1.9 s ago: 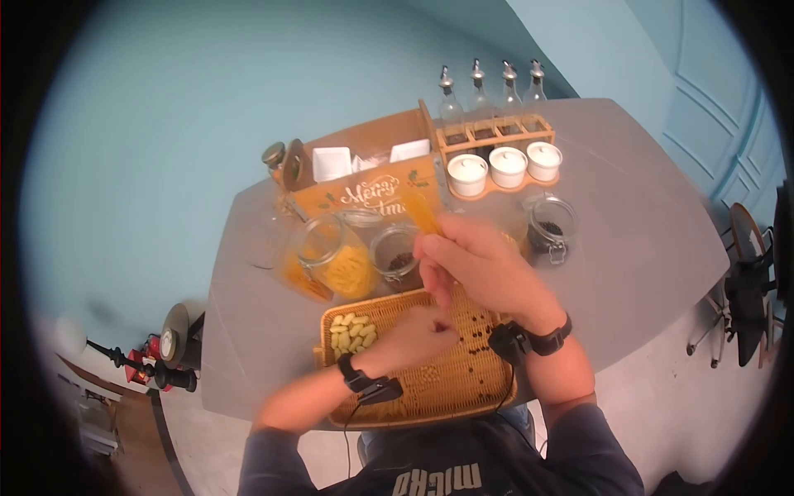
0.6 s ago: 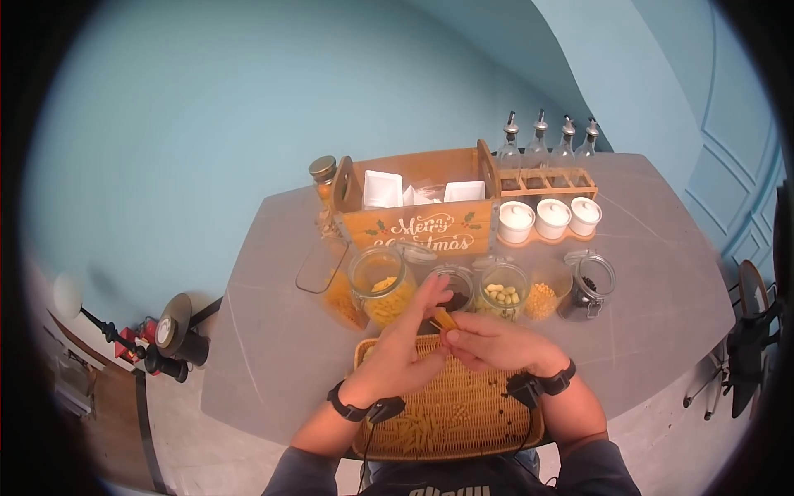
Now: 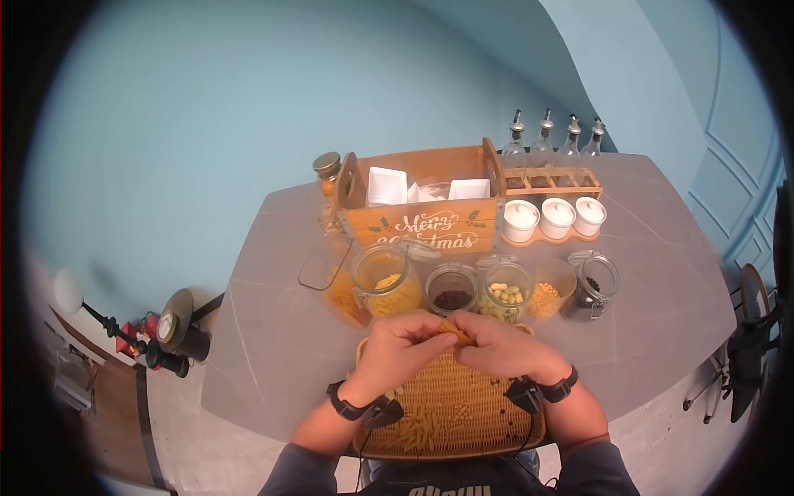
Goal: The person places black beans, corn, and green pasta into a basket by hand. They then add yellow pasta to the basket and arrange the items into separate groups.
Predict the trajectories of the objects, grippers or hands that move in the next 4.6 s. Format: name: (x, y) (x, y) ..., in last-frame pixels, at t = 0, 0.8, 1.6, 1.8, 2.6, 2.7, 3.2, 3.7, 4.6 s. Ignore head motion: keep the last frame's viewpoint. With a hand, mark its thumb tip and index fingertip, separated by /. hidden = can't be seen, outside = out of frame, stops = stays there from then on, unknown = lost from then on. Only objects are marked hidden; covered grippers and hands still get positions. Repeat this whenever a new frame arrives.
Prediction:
bundle of yellow spaghetti: (454, 332) (447, 313) stops
left hand: (451, 338)/(448, 333) (437, 322)/(438, 327) (434, 318)/(437, 317) (433, 317)/(435, 313) (436, 320)/(436, 314) (434, 319)/(435, 315) (433, 318)/(432, 322) (431, 318)/(430, 317) (431, 315)/(432, 311)
right hand: (455, 354)/(444, 341) (448, 326)/(443, 345) (446, 320)/(446, 331) stops

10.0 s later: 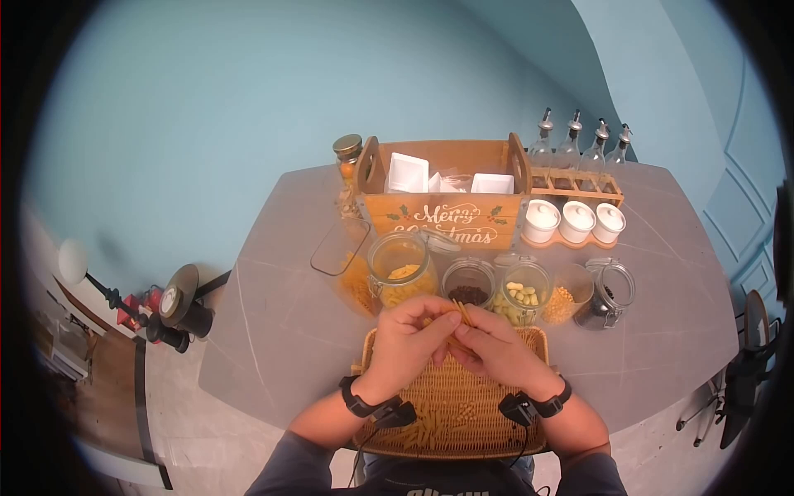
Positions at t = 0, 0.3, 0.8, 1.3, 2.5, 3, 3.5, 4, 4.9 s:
bundle of yellow spaghetti: (459, 315) (456, 321) (455, 331) (455, 332) (456, 322) (455, 317) (456, 319) (459, 326) (448, 342)
left hand: (453, 315)/(457, 313) (451, 315)/(454, 314) (454, 315)/(456, 312) (450, 314)/(454, 310) (449, 316)/(446, 293) (446, 316)/(441, 291) (450, 318)/(452, 298) (457, 325)/(458, 316) (455, 340)/(450, 332)
right hand: (455, 322)/(448, 336) (456, 324)/(446, 335) (455, 321)/(440, 332) (460, 321)/(448, 334) (458, 320)/(448, 332) (456, 321)/(449, 332) (459, 320)/(446, 331) (459, 335)/(459, 353) (446, 360)/(440, 367)

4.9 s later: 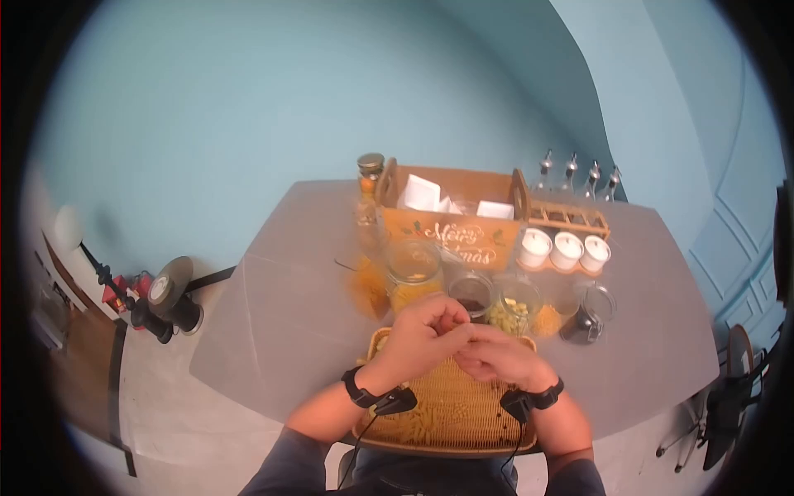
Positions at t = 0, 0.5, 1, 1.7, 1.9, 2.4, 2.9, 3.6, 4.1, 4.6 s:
bundle of yellow spaghetti: (457, 335) (435, 260) (362, 243) (361, 270) stops
handful of green pasta shells: hidden (409, 358) (409, 358) (409, 358) (409, 358) (408, 357) (453, 333) (472, 365) (510, 300) hidden
left hand: (466, 329)/(463, 322) (315, 274)/(316, 280) (319, 290)/(315, 298) (322, 290)/(319, 298) (332, 294)/(328, 302) (336, 297)/(331, 304) stops
right hand: (458, 346)/(451, 353) (441, 263)/(454, 259) (394, 226)/(401, 227) (406, 286)/(402, 278) (448, 360)/(445, 354) (415, 371)/(413, 360) (458, 338)/(462, 325) (479, 369)/(477, 362) (512, 310)/(512, 297) (431, 356)/(424, 343)

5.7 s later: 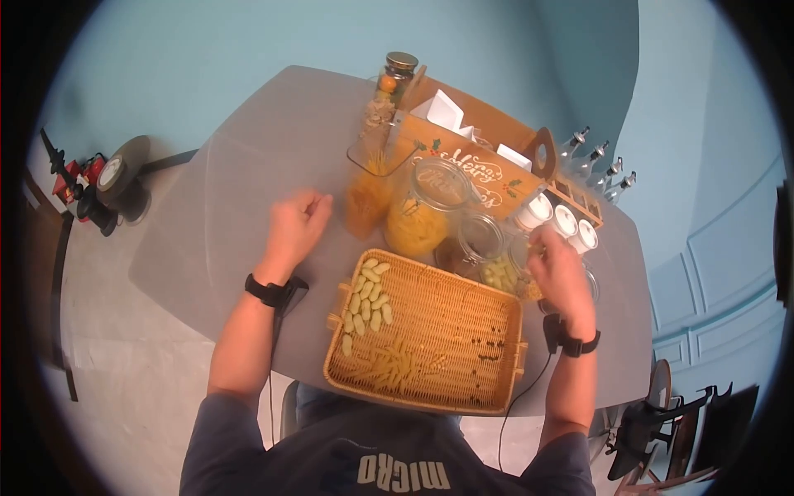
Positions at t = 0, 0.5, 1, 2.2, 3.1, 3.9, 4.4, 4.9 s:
handful of green pasta shells: hidden hidden (377, 273) (379, 271) (495, 255) hidden hidden hidden
handful of green pasta shells: hidden hidden hidden hidden (375, 305) (372, 302) (372, 294) (532, 250)
right hand: (531, 257)/(536, 242) (451, 292)/(452, 281) (389, 308)/(385, 296) (388, 284)/(392, 275) (495, 266)/(507, 253) (390, 308)/(378, 295) (388, 296)/(380, 286) (532, 256)/(539, 245)

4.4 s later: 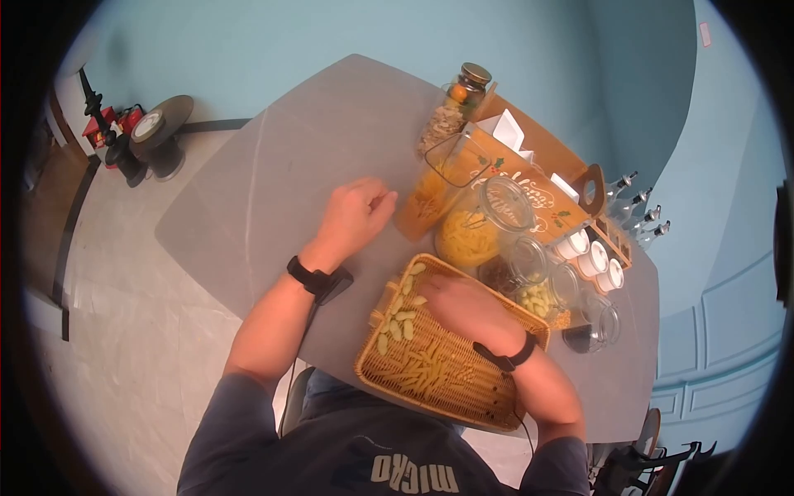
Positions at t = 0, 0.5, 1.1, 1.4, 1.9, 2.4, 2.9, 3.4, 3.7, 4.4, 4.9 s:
handful of green pasta shells: (419, 299) (573, 281) hidden hidden hidden hidden hidden hidden hidden hidden hidden
handful of green pasta shells: (413, 275) (413, 275) (415, 278) (405, 304) (569, 272) hidden hidden hidden hidden hidden hidden
handful of green pasta shells: hidden hidden hidden hidden (406, 327) (406, 327) (400, 336) (471, 308) (588, 279) hidden hidden
handful of green pasta shells: hidden hidden hidden hidden hidden hidden hidden (399, 321) (399, 321) (399, 319) (416, 320)
right hand: (433, 302)/(427, 291) (571, 287)/(578, 278) (431, 287)/(425, 276) (423, 309)/(412, 299) (565, 282)/(571, 268) (455, 329)/(452, 320) (425, 346)/(413, 336) (485, 317)/(478, 301) (583, 286)/(587, 276) (418, 333)/(410, 322) (429, 325)/(429, 317)

